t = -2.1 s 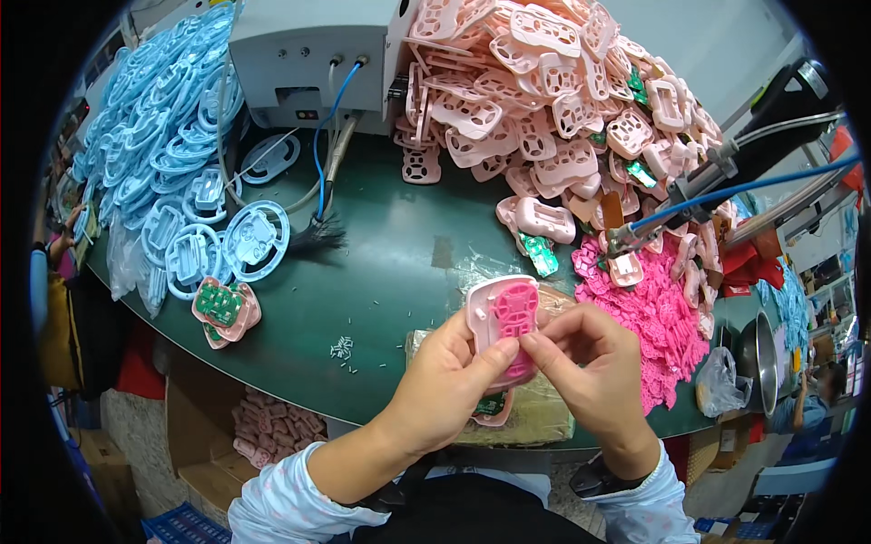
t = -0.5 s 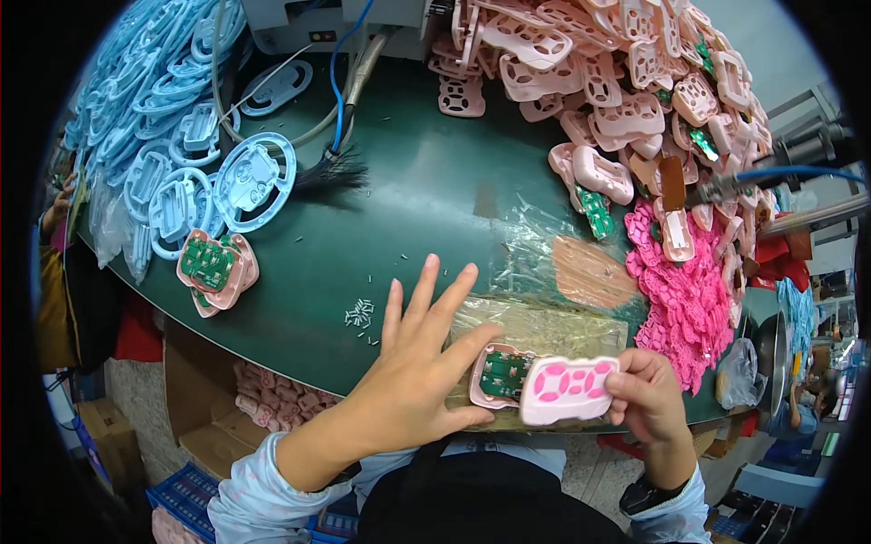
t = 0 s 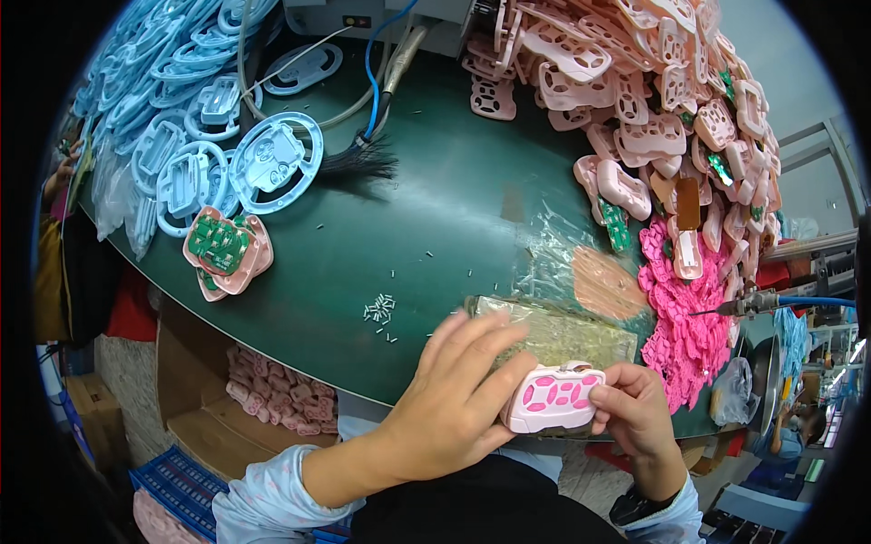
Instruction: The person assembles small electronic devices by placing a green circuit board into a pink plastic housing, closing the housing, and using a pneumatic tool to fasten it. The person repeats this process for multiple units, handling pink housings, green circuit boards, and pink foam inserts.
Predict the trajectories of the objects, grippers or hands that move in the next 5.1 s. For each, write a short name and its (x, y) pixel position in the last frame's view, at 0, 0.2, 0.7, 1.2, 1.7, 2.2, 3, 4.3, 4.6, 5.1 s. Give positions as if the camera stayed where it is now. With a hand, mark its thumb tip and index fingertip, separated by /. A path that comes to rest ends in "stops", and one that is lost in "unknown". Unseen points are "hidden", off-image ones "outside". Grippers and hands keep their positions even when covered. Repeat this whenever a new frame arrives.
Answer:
pink front cover with button holes: (558, 396) (561, 401) (568, 429) (563, 438) (560, 436) (550, 427) (560, 446) (551, 375) (555, 370) (558, 373)
bright pink button insert: (559, 394) (564, 398) (568, 435) (562, 443) (559, 441) (560, 443) (560, 446) (549, 369) hidden hidden
pink back housing with green circuit board: (547, 404) (551, 412) (558, 407) (551, 416) (548, 414) (537, 407) (551, 428) (541, 395) (544, 389) (548, 380)
left hand: (514, 427)/(531, 366) (525, 448)/(537, 365) (529, 461)/(547, 391) (517, 492)/(536, 399) (521, 474)/(533, 399) (513, 446)/(526, 392) (532, 460)/(544, 412) (538, 392)/(551, 328) (522, 404)/(549, 366) (530, 399)/(555, 361)
right hand: (595, 390)/(589, 389) (598, 392)/(592, 387) (607, 422)/(606, 412) (602, 431)/(601, 416) (596, 433)/(599, 418) (586, 434)/(607, 405) (586, 434)/(597, 398) (564, 412)/(579, 376) (559, 403)/(575, 368) (561, 395)/(574, 364)

